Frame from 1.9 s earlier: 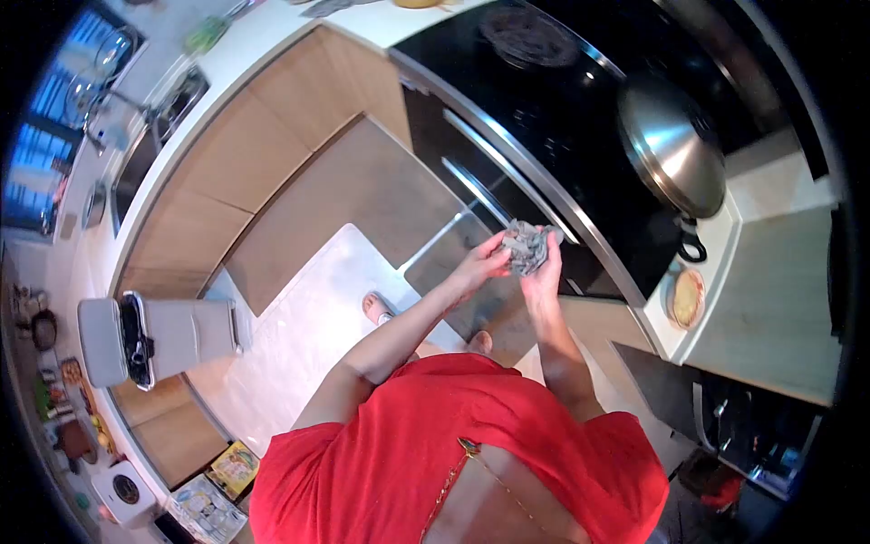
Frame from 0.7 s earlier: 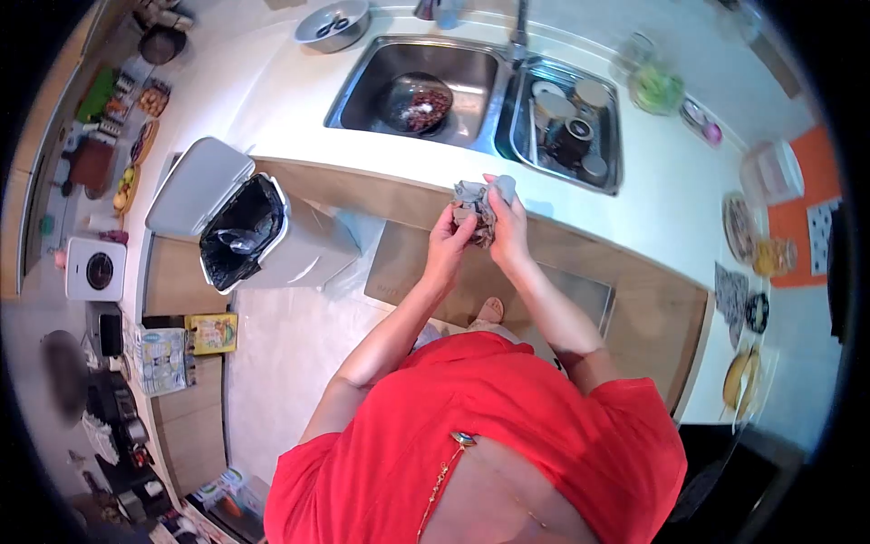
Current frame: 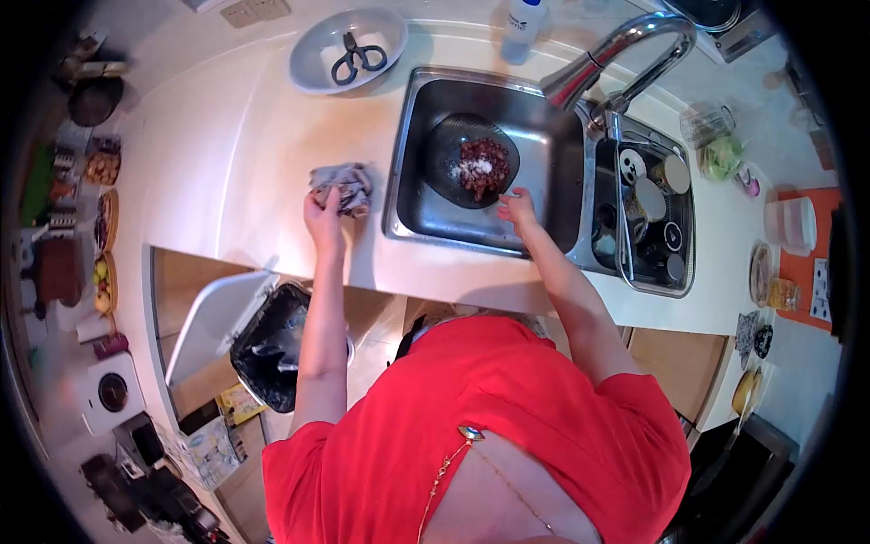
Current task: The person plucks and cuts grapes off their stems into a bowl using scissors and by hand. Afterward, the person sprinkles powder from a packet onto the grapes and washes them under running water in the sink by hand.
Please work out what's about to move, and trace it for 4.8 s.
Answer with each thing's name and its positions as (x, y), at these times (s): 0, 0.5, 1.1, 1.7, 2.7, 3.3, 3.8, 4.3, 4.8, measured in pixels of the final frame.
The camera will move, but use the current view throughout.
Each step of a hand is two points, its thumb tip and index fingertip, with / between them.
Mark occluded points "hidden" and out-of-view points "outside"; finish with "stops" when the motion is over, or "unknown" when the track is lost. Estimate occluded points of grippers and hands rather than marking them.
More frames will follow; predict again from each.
left hand: (335, 190)/(328, 185) (400, 185)/(365, 161) (450, 197)/(439, 185) (428, 197)/(429, 165) (443, 188)/(440, 163) (444, 189)/(446, 166) (447, 186)/(450, 164) (447, 189)/(451, 166) (450, 189)/(459, 166)
right hand: (499, 194)/(508, 187) (611, 132)/(621, 144) (623, 135)/(614, 140) (596, 135)/(605, 136) (655, 150)/(645, 152) (651, 150)/(644, 153) (577, 142)/(577, 136) (489, 185)/(486, 151) (467, 174)/(468, 144)

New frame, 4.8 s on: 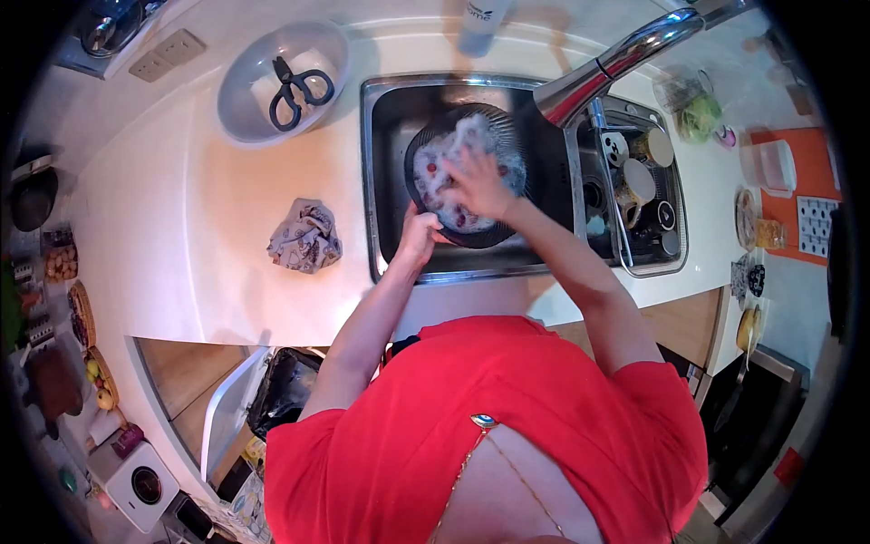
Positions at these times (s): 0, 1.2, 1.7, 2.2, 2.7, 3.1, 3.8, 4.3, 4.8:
right hand: (450, 196)/(444, 162) (457, 233)/(436, 205) (482, 200)/(468, 164) (464, 173)/(465, 137) (453, 204)/(442, 165) (454, 198)/(442, 165) (489, 188)/(476, 152) (462, 182)/(454, 147) (449, 196)/(435, 166)

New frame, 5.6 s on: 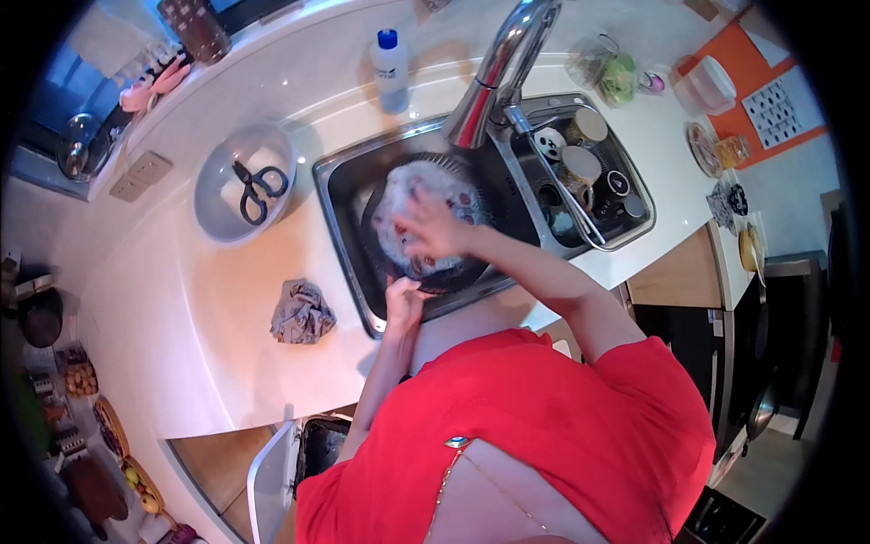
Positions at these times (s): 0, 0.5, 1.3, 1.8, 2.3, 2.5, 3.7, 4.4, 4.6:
right hand: (414, 253)/(397, 219) (423, 289)/(401, 266) (436, 276)/(407, 251) (455, 274)/(427, 257) (462, 244)/(432, 223) (435, 248)/(408, 222) (423, 244)/(400, 220) (450, 240)/(424, 224) (430, 254)/(405, 242)

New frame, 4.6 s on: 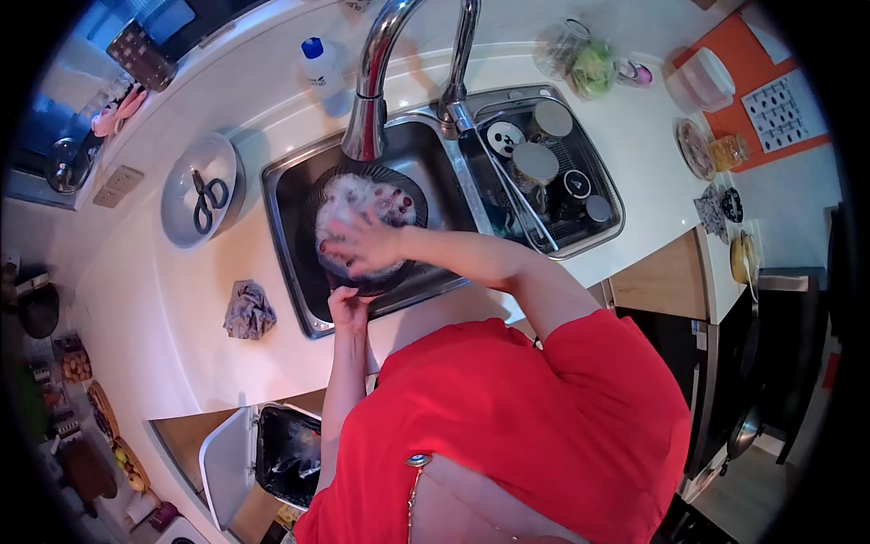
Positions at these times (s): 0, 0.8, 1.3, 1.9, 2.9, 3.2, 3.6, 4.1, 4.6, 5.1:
dark ribbed bowl of grapes: (368, 226) (324, 219) (329, 216) (338, 213) (369, 226) (373, 224) (366, 225) stops
left hand: (354, 289)/(353, 260) (337, 285)/(311, 257) (339, 286)/(305, 255) (343, 276)/(295, 240) (362, 278)/(341, 252) (364, 282)/(363, 263) (362, 282)/(347, 262) (362, 284)/(341, 260) stops
right hand: (361, 259)/(335, 248) (356, 219)/(357, 181) (344, 230)/(349, 184) (351, 221)/(367, 182) (392, 204)/(399, 187) (432, 134)/(421, 136) (351, 120)/(372, 94) (372, 121)/(398, 90) (483, 102)/(476, 121) (450, 109)/(454, 115)

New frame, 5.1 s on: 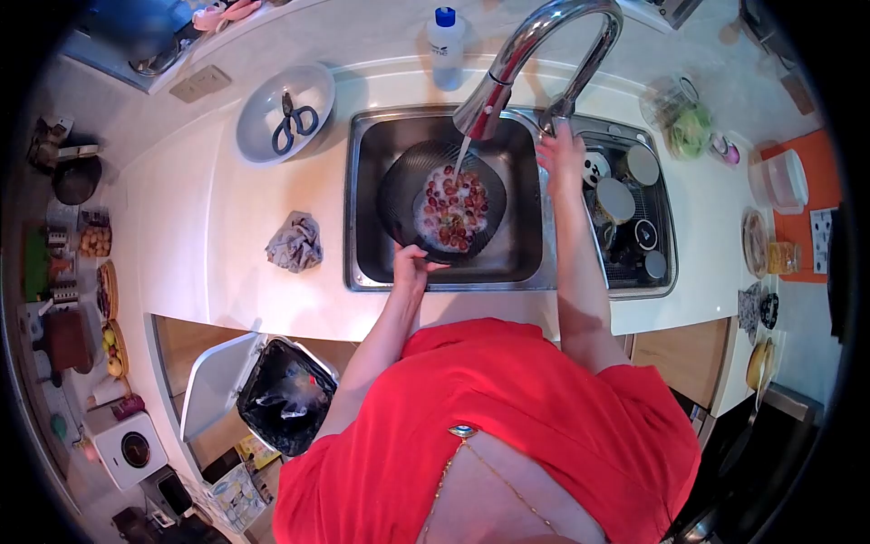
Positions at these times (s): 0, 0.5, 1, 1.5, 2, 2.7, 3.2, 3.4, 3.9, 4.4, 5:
dark ribbed bowl of grapes: (442, 200) (438, 201) (439, 201) (435, 201) (433, 190) (440, 176) (439, 166) (434, 160) (427, 148) (429, 157) (456, 195)
left hand: (423, 252)/(407, 224) (421, 255)/(408, 225) (422, 254)/(408, 223) (420, 255)/(407, 225) (420, 249)/(421, 227) (429, 230)/(429, 204) (426, 223)/(422, 197) (425, 219)/(417, 192) (422, 205)/(410, 177) (423, 209)/(416, 187) (431, 234)/(448, 221)
right hand: (561, 122)/(560, 129) (455, 110)/(498, 92) (460, 103)/(498, 86) (500, 112)/(506, 100) (454, 129)/(440, 133) (425, 202)/(407, 174) (451, 207)/(439, 182) (446, 215)/(435, 194) (458, 199)/(442, 179) (453, 192)/(451, 168) unknown

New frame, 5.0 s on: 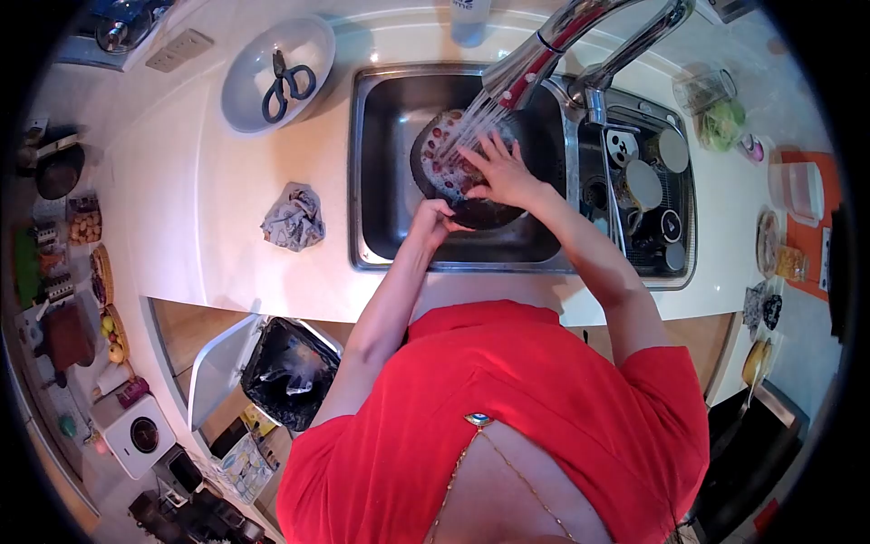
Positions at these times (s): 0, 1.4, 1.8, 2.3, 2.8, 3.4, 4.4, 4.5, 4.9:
dark ribbed bowl of grapes: (476, 166) (448, 184) (452, 180) (443, 176) (479, 172) (461, 153) (443, 128) (451, 144) (447, 142)
left hand: (447, 210)/(465, 194) (384, 196)/(401, 168) (387, 194)/(405, 166) (380, 187)/(393, 157) (430, 190)/(437, 152) (422, 179)/(414, 124) (419, 145)/(406, 104) (428, 160)/(414, 117) (422, 173)/(395, 122)

